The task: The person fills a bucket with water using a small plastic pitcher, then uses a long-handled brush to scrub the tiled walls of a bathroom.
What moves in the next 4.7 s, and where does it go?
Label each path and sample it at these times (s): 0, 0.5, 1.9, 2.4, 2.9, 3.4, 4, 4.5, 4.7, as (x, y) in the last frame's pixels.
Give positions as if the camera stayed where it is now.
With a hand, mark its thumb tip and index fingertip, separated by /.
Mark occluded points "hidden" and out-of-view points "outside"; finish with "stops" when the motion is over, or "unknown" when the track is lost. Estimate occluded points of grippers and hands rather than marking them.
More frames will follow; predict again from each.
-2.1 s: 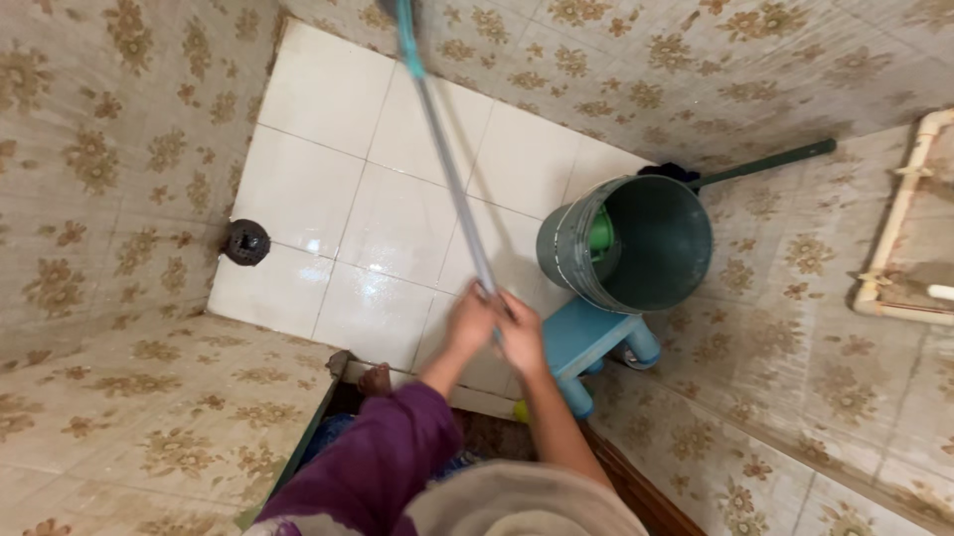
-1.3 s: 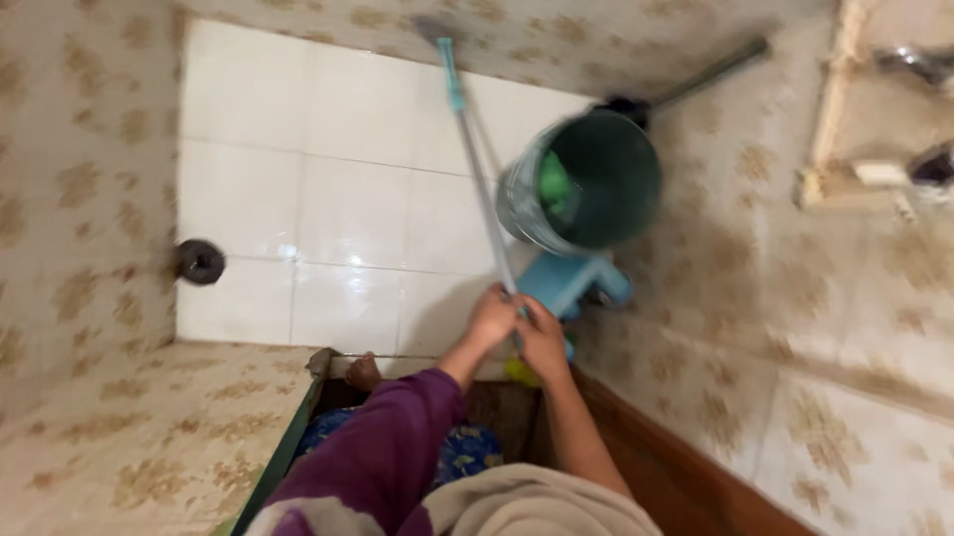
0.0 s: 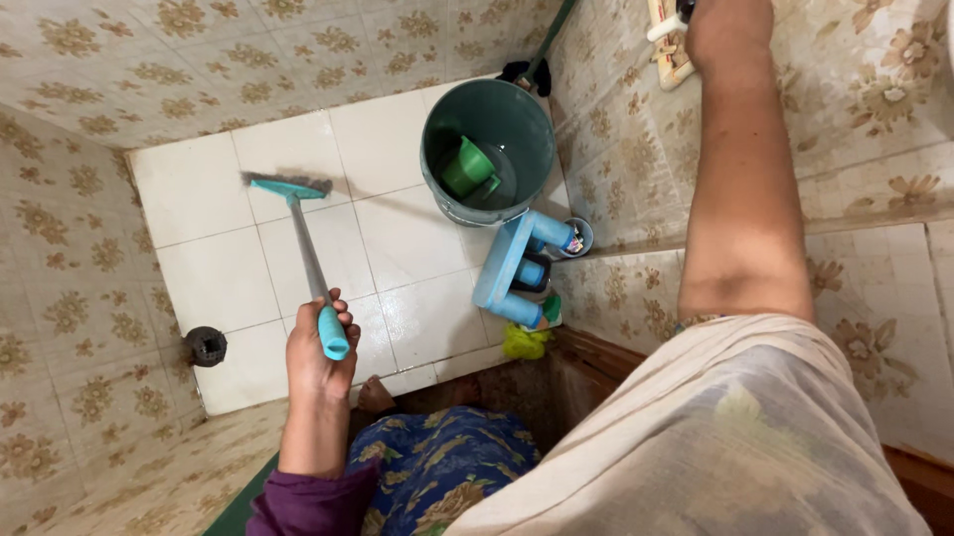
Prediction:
long-handled teal and grey brush: (307, 253) (320, 211) (257, 207) (116, 268) (251, 196) (124, 253) (364, 123) (112, 231) (172, 206)
dark green bucket: (487, 152) (481, 88) (522, 53) stops
left hand: (320, 299)/(335, 292) (342, 280)/(354, 268) (335, 290)/(338, 272) (249, 334)/(247, 318) (374, 301)/(375, 285) (223, 296)/(229, 286) (455, 264)/(456, 247) (213, 262)/(222, 256) (299, 257)/(293, 246)
right hand: (694, 10)/(706, 1) (474, 176)/(480, 140) (369, 277)/(358, 264) (270, 355)/(278, 340) (393, 322)/(392, 296) (244, 308)/(239, 294) (469, 293)/(467, 267) (230, 281)/(232, 267) (294, 278)/(277, 259)

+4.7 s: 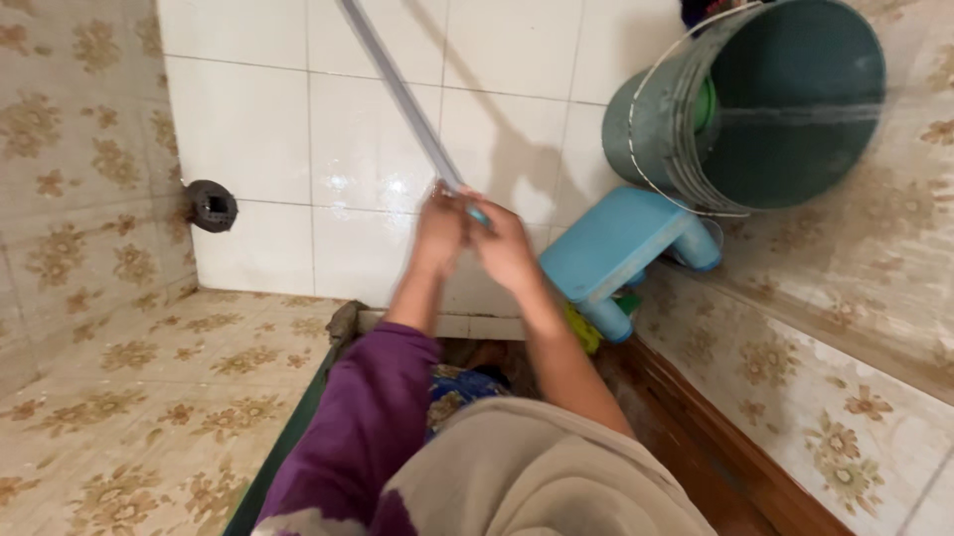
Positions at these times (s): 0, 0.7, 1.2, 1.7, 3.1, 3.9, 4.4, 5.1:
long-handled teal and grey brush: (385, 67) (440, 91) (526, 124) (473, 162) outside outside outside outside
green plastic pitcher: (704, 106) (704, 106) (704, 106) (704, 106) (660, 136) (747, 220) (747, 7) (769, 234)
left hand: (468, 197)/(459, 181) (482, 222)/(474, 211) (561, 263)/(557, 264) (547, 220)/(554, 232) (370, 48)/(380, 62) (377, 19)/(382, 31) outside/(239, 10) (58, 22)/(64, 60)
right hand: (469, 218)/(461, 188) (492, 249)/(489, 229) (586, 333)/(579, 294) (693, 324)/(680, 303) (647, 143)/(656, 150) (728, 228)/(735, 228) (705, 42)/(715, 47) (736, 208)/(735, 190)

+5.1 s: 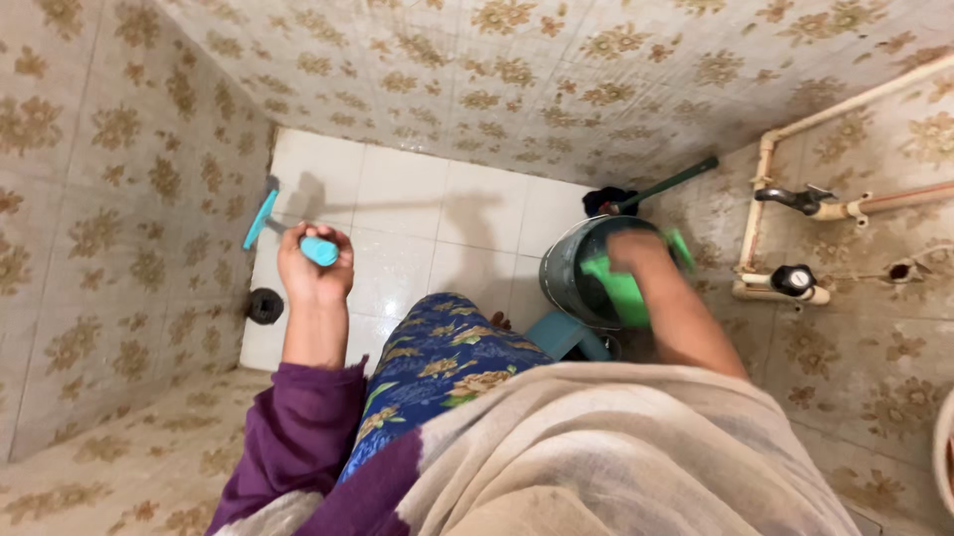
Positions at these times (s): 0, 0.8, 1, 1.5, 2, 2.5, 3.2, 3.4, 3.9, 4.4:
long-handled teal and grey brush: (277, 228) (267, 244) (269, 259) (267, 242) (272, 254) (360, 204) (451, 173) (453, 173) (438, 177) (387, 215)
green plastic pitcher: (632, 283) (608, 273) (606, 336) (382, 69) (557, 310) (652, 271) (784, 343) (772, 339) (782, 299) (647, 242)
black tap knob with silver cap: (793, 278) (793, 278) (793, 278) (793, 278) (793, 278) (793, 278) (826, 256) (815, 259) (838, 256) (812, 348)
left hand: (302, 222)/(303, 233) (289, 234)/(292, 244) (292, 243)/(296, 253) (297, 236)/(300, 247) (303, 242)/(306, 252) (380, 211)/(379, 217) (464, 187)/(461, 195) (466, 188)/(461, 197) (455, 192)/(453, 200) (423, 249)/(429, 255)
right hand: (618, 269)/(621, 258) (606, 277)/(615, 263) (588, 317)/(590, 302) (402, 128)/(415, 113) (528, 292)/(535, 276) (648, 232)/(668, 234) (812, 276)/(866, 247) (809, 269)/(845, 255) (823, 237)/(827, 265) (625, 284)/(632, 283)

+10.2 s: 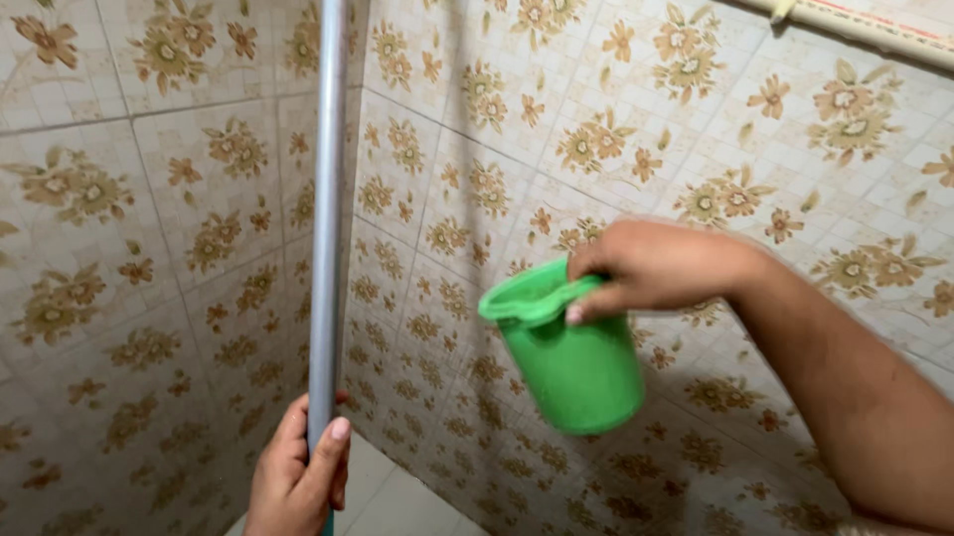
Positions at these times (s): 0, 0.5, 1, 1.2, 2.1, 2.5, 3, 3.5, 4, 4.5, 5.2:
long-handled teal and grey brush: (328, 171) (288, 180) (319, 177) (334, 218) (480, 437) (502, 241) (495, 25) outside outside outside outside
green plastic pitcher: (568, 345) (516, 317) (533, 46) (554, 298) outside hidden hidden hidden hidden hidden hidden
left hand: (341, 420)/(344, 400) (326, 452)/(320, 432) (345, 450)/(339, 436) (364, 463)/(359, 441) (532, 531)/(506, 509) (502, 445)/(481, 417) (488, 335)/(464, 265) (499, 292)/(513, 278) (535, 204)/(514, 212) (461, 184)/(453, 184) (468, 20)/(502, 37)
right hand: (574, 316)/(578, 309) (512, 263)/(518, 250) (559, 54)/(571, 59) (585, 288)/(591, 286) outside (637, 488)/(661, 448) (475, 140)/(476, 89) (456, 116)/(498, 47) (241, 504)/(246, 468) (334, 90)/outside outside

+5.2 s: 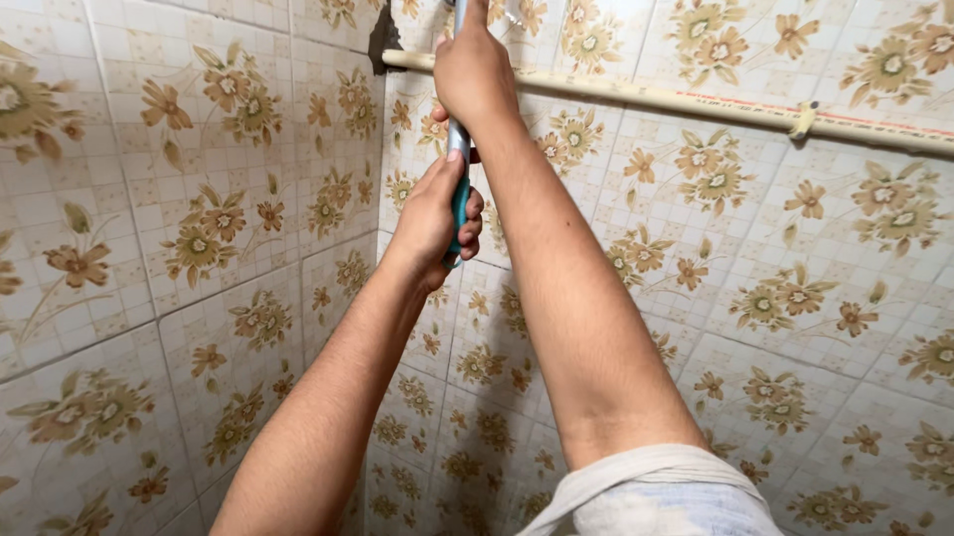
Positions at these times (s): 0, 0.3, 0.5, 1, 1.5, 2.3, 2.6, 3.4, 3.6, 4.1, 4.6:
long-handled teal and grey brush: (459, 15) (453, 81) (452, 104) (443, 49) (441, 112) (458, 1) (457, 74) (461, 110) (449, 111) (483, 95) (491, 29)
left hand: (452, 160)/(477, 167) (437, 275)/(457, 291) (439, 287)/(460, 312) (430, 227)/(447, 258) (434, 142)/(448, 184) (438, 217)/(449, 252) (433, 284)/(442, 312) (440, 300)/(447, 319) (439, 298)/(448, 327) (451, 280)/(458, 313) (465, 213)/(468, 251)
right hand: (446, 45)/outside (430, 185)/(475, 135) (430, 203)/(476, 153) (426, 132)/(472, 73) (426, 64)/outside (435, 139)/(477, 78) (430, 210)/(477, 161) (433, 228)/(479, 180) (432, 227)/(470, 176) (451, 209)/(499, 154) (464, 122)/(516, 65)

